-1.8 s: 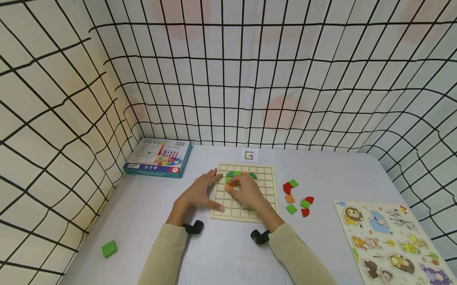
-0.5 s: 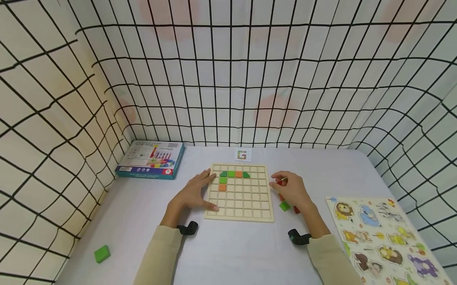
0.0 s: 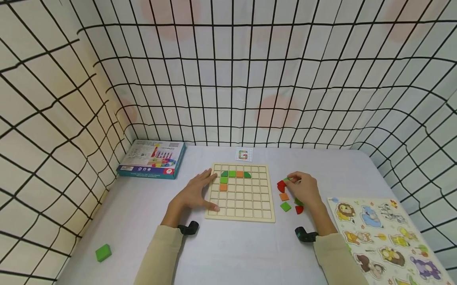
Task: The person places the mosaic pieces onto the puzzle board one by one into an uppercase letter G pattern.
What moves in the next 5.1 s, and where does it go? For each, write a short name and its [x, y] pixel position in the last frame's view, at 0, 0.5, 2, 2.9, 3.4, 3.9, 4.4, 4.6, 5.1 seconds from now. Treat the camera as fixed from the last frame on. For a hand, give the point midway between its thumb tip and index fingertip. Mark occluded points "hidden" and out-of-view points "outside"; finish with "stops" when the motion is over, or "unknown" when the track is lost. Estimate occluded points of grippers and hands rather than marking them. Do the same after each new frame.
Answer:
light green square tile: [287, 180] [289, 180] [273, 181] [235, 192] [226, 194] stops
right hand: [289, 179] [293, 180] [277, 182] [239, 192] [230, 193] [227, 193] [235, 191] [245, 190] [274, 186]

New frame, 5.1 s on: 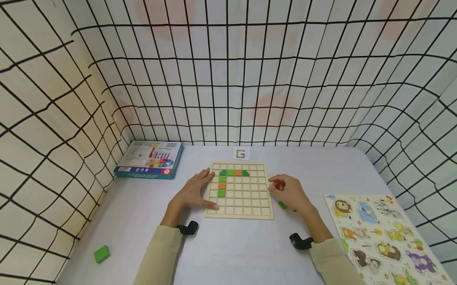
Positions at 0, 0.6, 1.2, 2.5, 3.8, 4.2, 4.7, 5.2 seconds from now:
red quarter-circle tile: [278, 187] [278, 186] [276, 187] [276, 185] [226, 196] [222, 197] stops
right hand: [271, 185] [281, 186] [279, 189] [279, 187] [227, 198] stops

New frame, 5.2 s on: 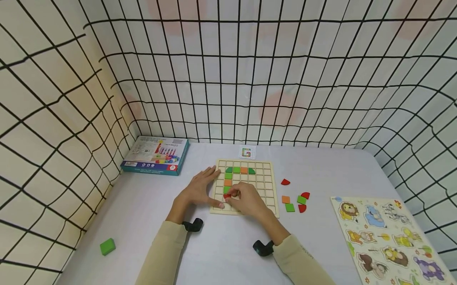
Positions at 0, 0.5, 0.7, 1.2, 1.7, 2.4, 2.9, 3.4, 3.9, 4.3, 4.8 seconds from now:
light green square tile: [290, 207] [290, 207] [290, 207] [290, 207] [290, 207] [290, 206] [288, 198] [275, 191] [260, 191] [251, 195] [240, 196]
right hand: [230, 197] [240, 193] [249, 191] [272, 188] [287, 195] [294, 206] [293, 199] [280, 192] [264, 193] [254, 196] [244, 198]

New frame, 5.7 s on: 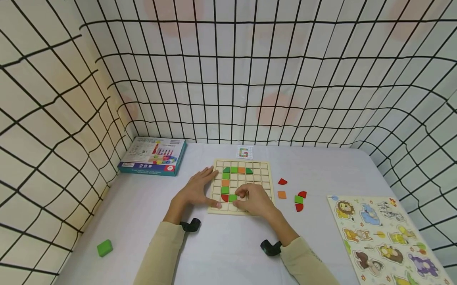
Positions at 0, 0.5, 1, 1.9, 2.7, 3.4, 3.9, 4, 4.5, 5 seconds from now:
orange square tile: [282, 195] [282, 195] [282, 195] [282, 194] [276, 192] [257, 194] [246, 198] [246, 199] [242, 198] [242, 199]
right hand: [237, 200] [249, 195] [272, 190] [285, 194] [279, 192] [259, 195] [249, 200] stops

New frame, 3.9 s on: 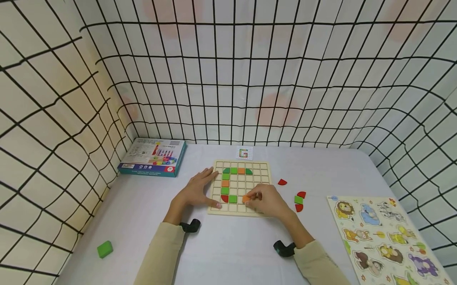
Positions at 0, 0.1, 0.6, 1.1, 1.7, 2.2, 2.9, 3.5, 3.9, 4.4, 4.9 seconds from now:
red quarter-circle tile: [282, 182] [282, 182] [282, 182] [282, 182] [282, 182] [282, 182] [282, 182] [280, 185] [276, 187] [264, 191] [256, 195]
right hand: [249, 201] [248, 201] [244, 200] [245, 200] [267, 193] [283, 185] [283, 183] [280, 186] [275, 188] [264, 192] [255, 196]

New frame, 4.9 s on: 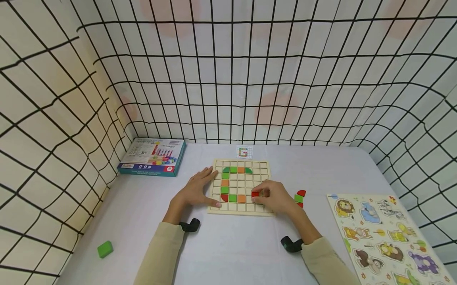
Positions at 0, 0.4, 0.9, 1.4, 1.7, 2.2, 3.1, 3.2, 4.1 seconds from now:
light green square tile: [298, 198] [298, 198] [298, 198] [298, 198] hidden hidden [289, 195] [289, 195] [281, 189]
right hand: [255, 195] [250, 199] [250, 198] [253, 197] [265, 193] [290, 191] [293, 193] [293, 194] [286, 189]

